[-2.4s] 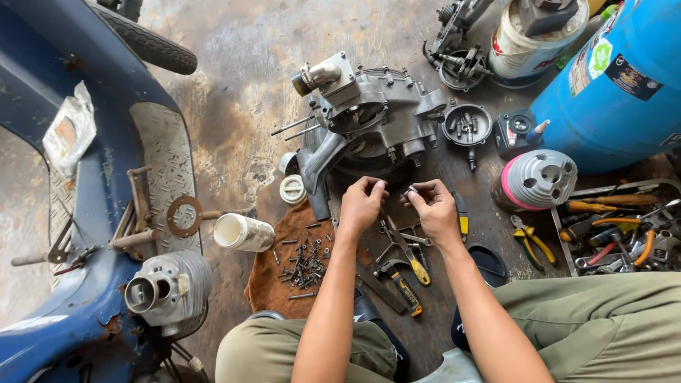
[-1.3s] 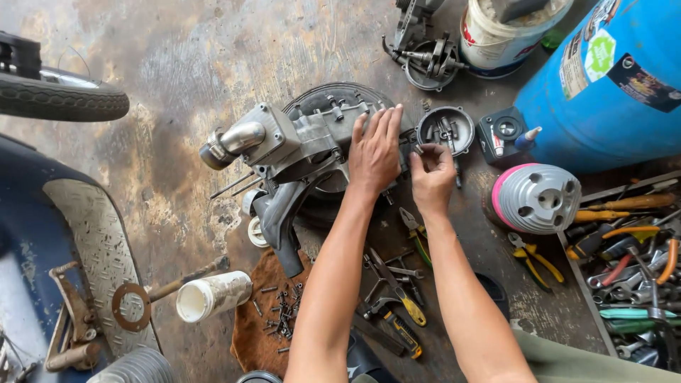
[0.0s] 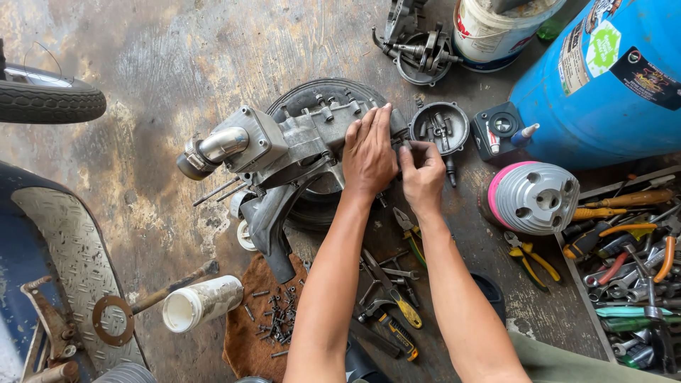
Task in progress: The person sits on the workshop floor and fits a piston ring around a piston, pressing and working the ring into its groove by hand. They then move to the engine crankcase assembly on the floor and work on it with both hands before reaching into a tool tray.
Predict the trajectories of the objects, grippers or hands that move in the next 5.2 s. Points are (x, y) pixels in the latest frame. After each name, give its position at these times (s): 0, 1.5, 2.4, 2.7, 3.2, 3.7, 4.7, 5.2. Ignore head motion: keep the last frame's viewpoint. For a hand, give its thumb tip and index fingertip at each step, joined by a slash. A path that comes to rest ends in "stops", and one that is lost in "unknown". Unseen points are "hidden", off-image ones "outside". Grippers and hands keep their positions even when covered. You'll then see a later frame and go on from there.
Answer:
left hand: (384, 150)/(387, 102) (382, 149)/(386, 105) (384, 147)/(386, 104) (383, 146)/(385, 105) (384, 147)/(385, 105) (383, 148)/(384, 106) (392, 147)/(389, 105) (379, 161)/(387, 120)
right hand: (402, 148)/(406, 145) (412, 138)/(405, 143) (408, 143)/(397, 153) (409, 143)/(399, 152) (407, 144)/(398, 149) (407, 140)/(394, 148) (400, 150)/(402, 149) (422, 171)/(424, 159)

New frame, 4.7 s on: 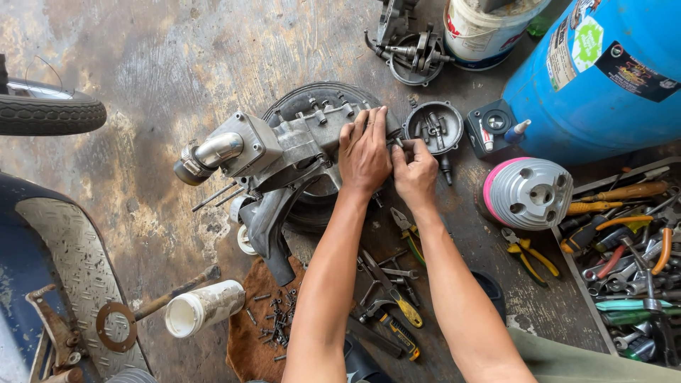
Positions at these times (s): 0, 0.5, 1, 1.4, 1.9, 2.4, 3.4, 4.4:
grey metal engine crankcase assembly: (301, 149) (303, 144) (314, 155) (301, 151) (299, 146) stops
left hand: (387, 146)/(382, 105) (374, 160)/(380, 120) (362, 226)/(359, 202) (378, 158)/(383, 125) (386, 155)/(382, 106) (384, 142)/(378, 105) (385, 142)/(379, 106) (379, 144)/(377, 105)
right hand: (395, 149)/(396, 148) (417, 169)/(419, 156) (416, 179)/(408, 180) (416, 130)/(397, 143) (403, 127)/(395, 144) (398, 139)/(391, 148) (392, 140)/(390, 141) (399, 140)/(393, 145)

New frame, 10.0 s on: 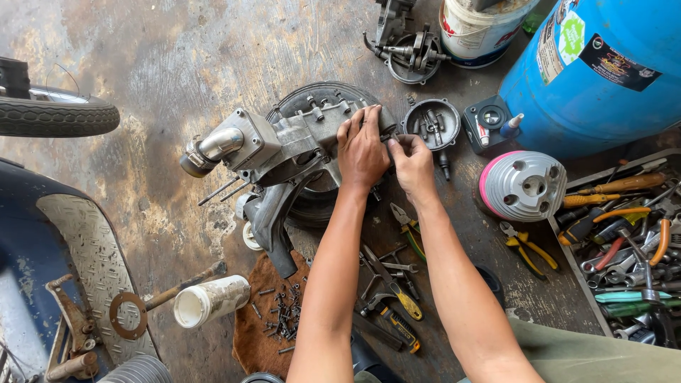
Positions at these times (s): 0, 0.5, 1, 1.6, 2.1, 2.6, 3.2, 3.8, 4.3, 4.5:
right hand: (389, 141)/(390, 141) (404, 137)/(392, 149) (394, 138)/(389, 143) (395, 138)/(387, 145) (399, 138)/(390, 148) (400, 136)/(390, 150) (398, 138)/(390, 156) (396, 140)/(388, 155) (414, 142)/(396, 146) (424, 146)/(407, 148)

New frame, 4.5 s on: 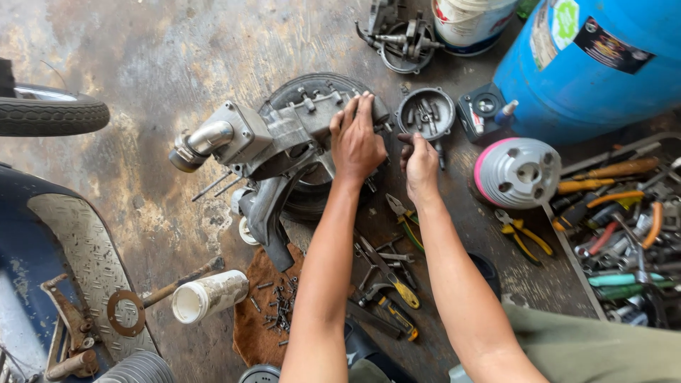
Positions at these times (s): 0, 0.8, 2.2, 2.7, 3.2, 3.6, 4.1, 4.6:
grey metal engine crankcase assembly: (291, 134) (312, 155) (295, 157) (286, 144) (288, 151) (278, 178) stops
left hand: (369, 138)/(369, 96) (344, 235)/(344, 230) (307, 155)/(311, 174) (313, 150)/(317, 154) (318, 156)/(322, 152) (279, 192)/(276, 180) (345, 221)/(344, 214) (344, 231)/(341, 222)
right hand: (418, 133)/(400, 136) (376, 221)/(378, 220) (302, 156)/(276, 124) (283, 161)/(277, 142) (286, 175)/(291, 158) (305, 198)/(294, 159) (369, 196)/(369, 191) (362, 212)/(356, 205)

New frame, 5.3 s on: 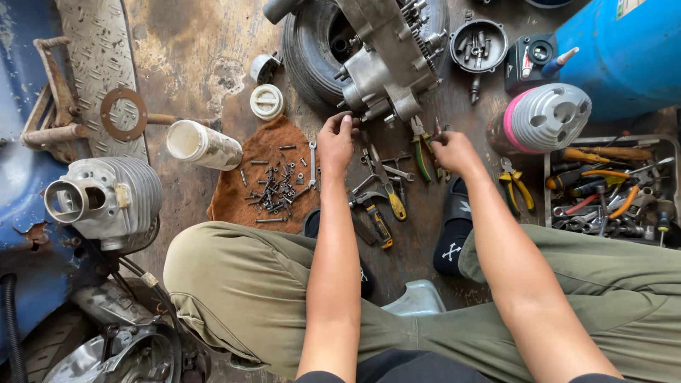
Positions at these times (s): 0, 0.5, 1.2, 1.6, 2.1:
thin metal T-handle socket wrench: (393, 161) (393, 161) (392, 162) (506, 200) outside
left hand: (348, 120)/(350, 114) (354, 119)/(356, 112) (349, 93)/(349, 82) (624, 114)/(638, 107) outside
right hand: (433, 146)/(435, 144) (402, 177)/(404, 164) (401, 179)/(401, 174) (554, 177)/(559, 173) outside

